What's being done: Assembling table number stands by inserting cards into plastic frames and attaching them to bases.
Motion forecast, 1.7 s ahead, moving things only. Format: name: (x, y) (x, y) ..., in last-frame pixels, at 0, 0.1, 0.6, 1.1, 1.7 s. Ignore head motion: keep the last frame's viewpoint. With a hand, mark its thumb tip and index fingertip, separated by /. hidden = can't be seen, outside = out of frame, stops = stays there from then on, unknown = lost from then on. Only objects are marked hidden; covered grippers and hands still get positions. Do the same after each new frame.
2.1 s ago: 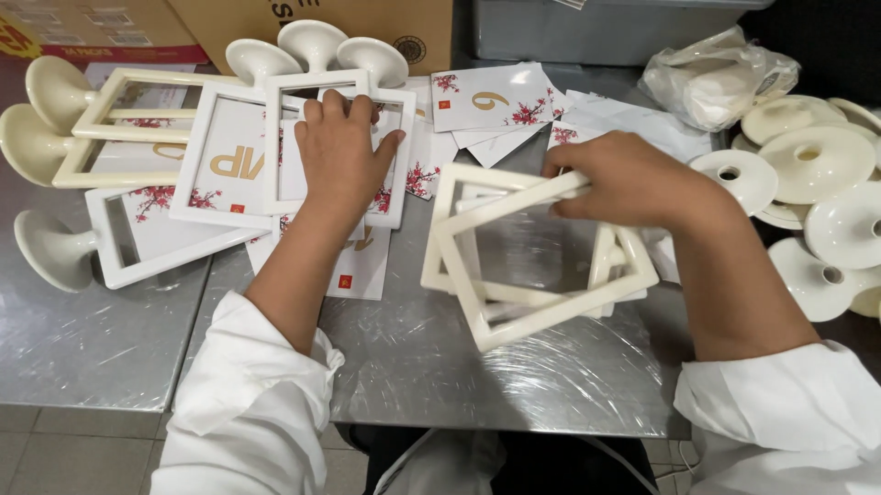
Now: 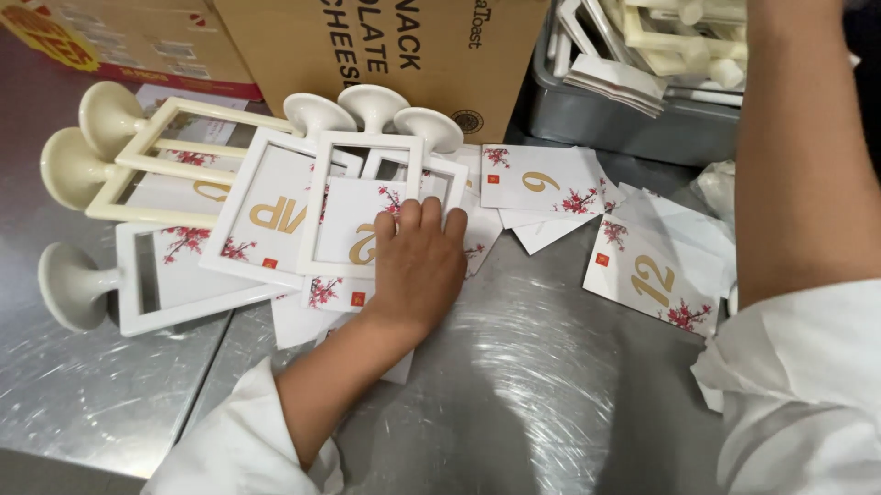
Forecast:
white stand with number 13 card: (417, 186) (417, 186) (422, 205) (484, 228) (453, 206)
white stand with number 2 card: (359, 199) (352, 204) (332, 209) (323, 216) (318, 241)
left hand: (452, 250)/(450, 230) (448, 255)/(434, 232) (390, 246)/(389, 209) (377, 231)/(378, 200) (355, 198)/(406, 189)

